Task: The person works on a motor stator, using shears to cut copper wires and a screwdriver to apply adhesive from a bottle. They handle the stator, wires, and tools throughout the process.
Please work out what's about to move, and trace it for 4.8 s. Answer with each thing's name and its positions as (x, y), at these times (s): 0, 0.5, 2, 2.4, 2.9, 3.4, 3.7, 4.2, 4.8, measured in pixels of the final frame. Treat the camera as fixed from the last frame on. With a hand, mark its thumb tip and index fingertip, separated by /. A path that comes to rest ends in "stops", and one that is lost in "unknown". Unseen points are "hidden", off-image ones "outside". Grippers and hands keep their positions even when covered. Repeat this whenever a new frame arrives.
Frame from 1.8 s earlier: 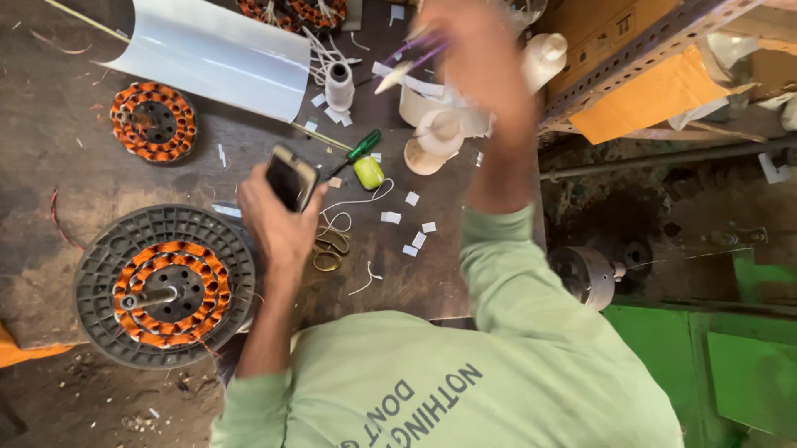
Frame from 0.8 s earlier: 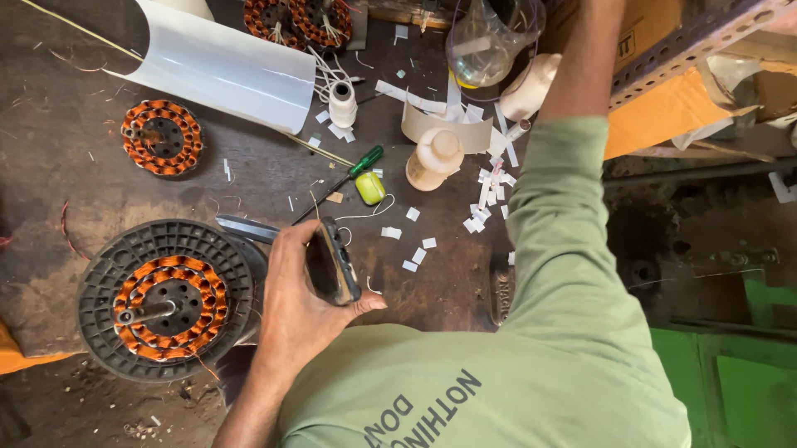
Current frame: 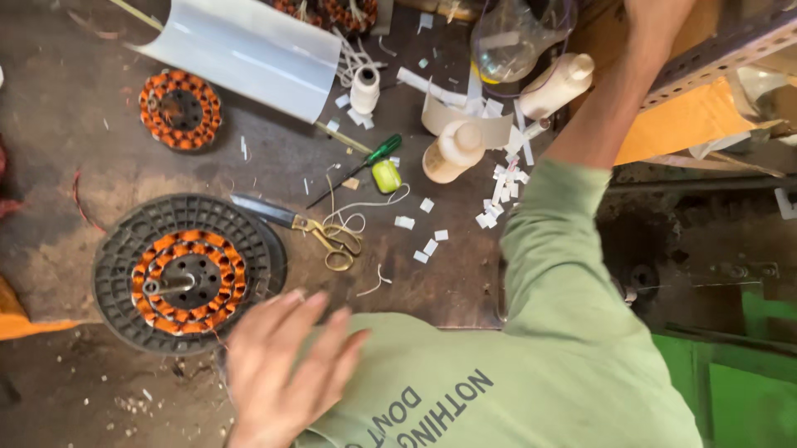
left hand: (358, 331)/(339, 314) (131, 394)/(94, 399) (233, 314)/(180, 307) (218, 333)/(189, 323) (218, 351)/(198, 350) (257, 362)/(247, 354) (231, 335)/(206, 318) (240, 330)/(229, 314) (251, 330)/(248, 315)
right hand: outside outside (303, 295)/(288, 262) (243, 301)/(231, 286) (251, 304)/(252, 302) (255, 332)/(254, 327) (263, 339)/(251, 327) (267, 317)/(272, 308) (277, 348)/(272, 338)

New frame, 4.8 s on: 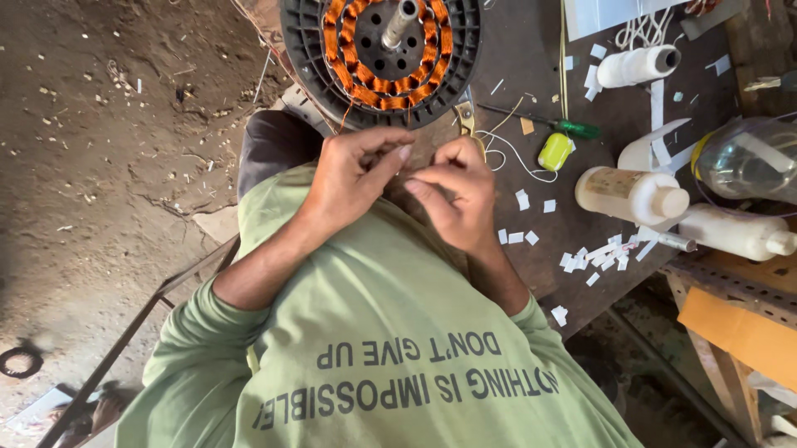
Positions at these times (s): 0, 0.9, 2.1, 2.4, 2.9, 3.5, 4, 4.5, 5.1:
left hand: (406, 151)/(412, 136) (397, 154)/(402, 134) (393, 174)/(406, 159) (402, 171)/(412, 156) (400, 178)/(409, 162) (395, 167)/(406, 152) (383, 171)/(399, 148) (397, 158)/(409, 137) (406, 157)/(418, 142)
right hand: (408, 187)/(414, 175) (434, 177)/(427, 156) (424, 164)/(427, 158) (428, 175)/(442, 180) (445, 166)/(425, 149) (425, 201)/(438, 189) (425, 170)/(427, 162) (425, 185)/(424, 186) (413, 174)/(434, 177)

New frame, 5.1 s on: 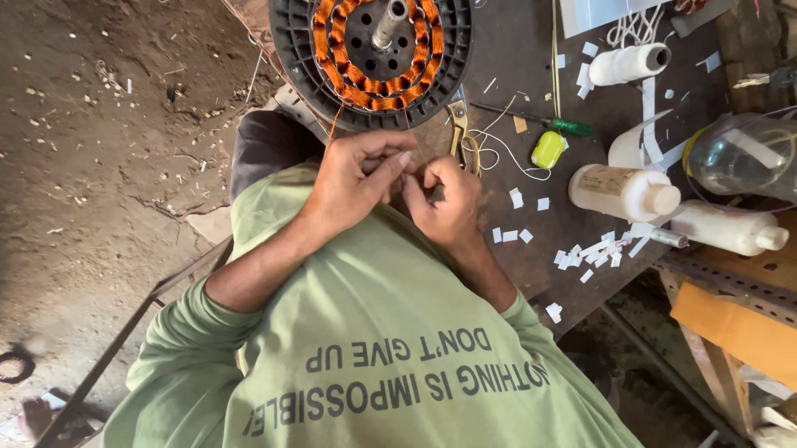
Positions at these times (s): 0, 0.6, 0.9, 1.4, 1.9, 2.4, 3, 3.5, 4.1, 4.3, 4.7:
left hand: (402, 164)/(414, 149) (387, 174)/(395, 155) (393, 178)/(403, 164) (388, 181)/(397, 165) (423, 164)/(428, 138) (475, 138)/(479, 127) (478, 113)/(483, 95) (477, 131)/(479, 122) (438, 130)/(444, 114) (420, 162)/(425, 147) (429, 149)/(439, 124)
right hand: (408, 181)/(429, 183) (415, 195)/(410, 199) (436, 176)/(419, 154) (436, 181)/(421, 182) (420, 195)/(424, 180) (504, 127)/(492, 119) (484, 104)/(478, 101) (490, 106)/(485, 109) (457, 127)/(454, 123) (451, 132)/(438, 117) (462, 144)/(470, 137)

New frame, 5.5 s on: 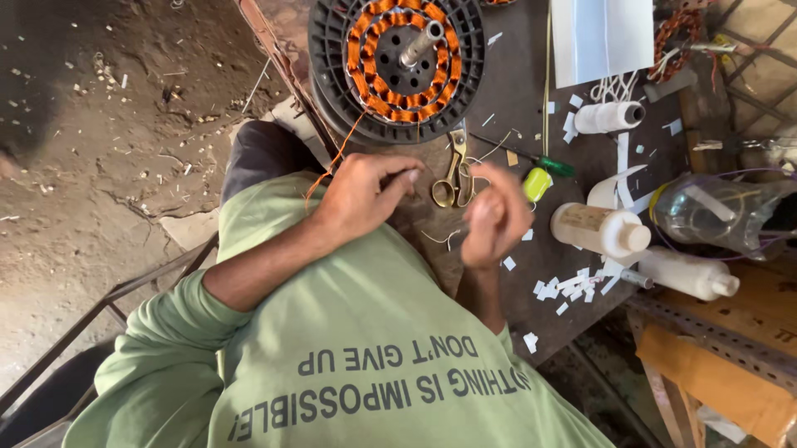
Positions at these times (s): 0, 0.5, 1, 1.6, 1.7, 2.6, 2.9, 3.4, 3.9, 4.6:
left hand: (412, 175)/(418, 162) (403, 170)/(414, 145) (431, 151)/(425, 137) (471, 131)/(468, 117) (478, 130)/(475, 119) (418, 175)/(427, 163) (423, 152)/(444, 135) (431, 97)/(440, 88) (429, 90)/(439, 86) (425, 104)/(445, 92)
right hand: (461, 186)/(461, 162) (435, 150)/(436, 139) (435, 155)/(439, 150) (466, 148)/(463, 141) (464, 144)/(462, 138) (435, 120)/(425, 117) (435, 112)/(428, 109) (447, 111)/(446, 107) (448, 111)/(449, 111) (452, 136)/(454, 138)

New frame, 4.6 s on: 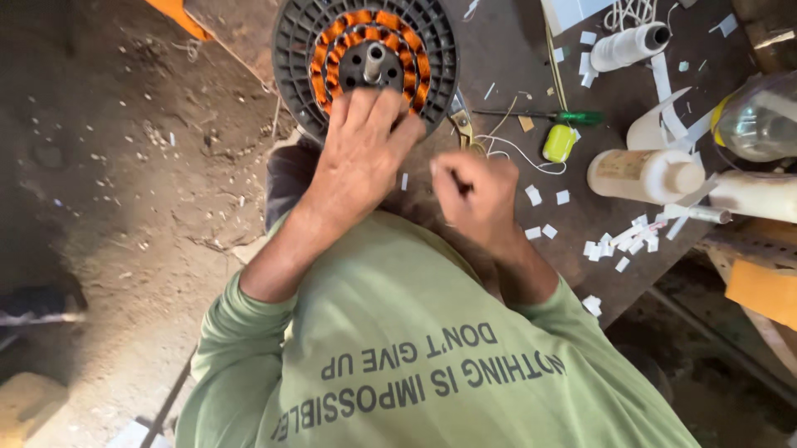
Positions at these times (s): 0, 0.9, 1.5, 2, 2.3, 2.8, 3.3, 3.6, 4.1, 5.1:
brass-handled shears: (462, 122) (462, 122) (462, 122) (462, 122) (462, 122) (465, 151) (431, 216) (386, 226) (373, 230) (448, 194)
twisted copper lead wire: hidden (298, 191) (281, 215) (277, 225) (297, 229) (328, 189) (320, 191) (321, 193) (326, 188) (353, 186)
left hand: (399, 147)/(416, 131) (283, 214)/(279, 206) (259, 248)/(252, 245) (258, 261)/(252, 256) (278, 276)/(288, 229) (333, 217)/(343, 216) (323, 233)/(327, 228) (324, 238)/(330, 234) (324, 242)/(328, 239) outside
right hand: (439, 166)/(441, 168) (399, 228)/(405, 212) (462, 202)/(472, 200) (421, 249)/(421, 241) (523, 165)/(522, 157) (466, 158)/(477, 123) (431, 219)/(422, 202) (370, 227)/(358, 214) (346, 230)/(336, 219) (404, 183)/(417, 184)

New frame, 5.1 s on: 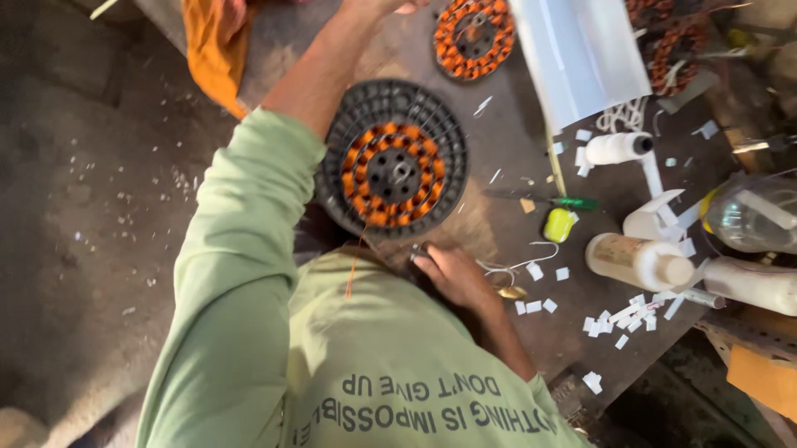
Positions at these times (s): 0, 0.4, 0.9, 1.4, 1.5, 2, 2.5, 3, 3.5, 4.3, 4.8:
copper-wound stator with steel shaft: (394, 175) (394, 175) (437, 202) (371, 187) (382, 198) (394, 161) (396, 166) (399, 170) (400, 174) (395, 178) (380, 175)
large black plastic spool: (389, 159) (389, 159) (436, 186) (370, 178) (378, 183) (382, 155) (383, 156) (385, 162) (387, 164) (383, 167) (372, 157)
brass-handled shears: (458, 271) (467, 267) (455, 286) (455, 286) (455, 286) (455, 286) (455, 286) (458, 286) (489, 257) (480, 285) (482, 283)
left hand: outside outside/(361, 1) (387, 132)/(393, 117) (310, 157)/(306, 132) (319, 156)/(317, 131) (318, 141)/(313, 118) (317, 166)/(310, 128) (320, 165)/(313, 129) (322, 168)/(316, 128) (320, 173)/(314, 133) (307, 175)/(299, 134)
right hand: (418, 259)/(430, 260) (434, 257)/(436, 244) (478, 242)/(484, 218) (437, 208)/(428, 192) (434, 226)/(432, 217) (503, 230)/(516, 221) (521, 243)/(521, 217) (441, 289)/(444, 268) (473, 256)/(480, 260) (454, 274)/(460, 267) (558, 102)/(571, 86)

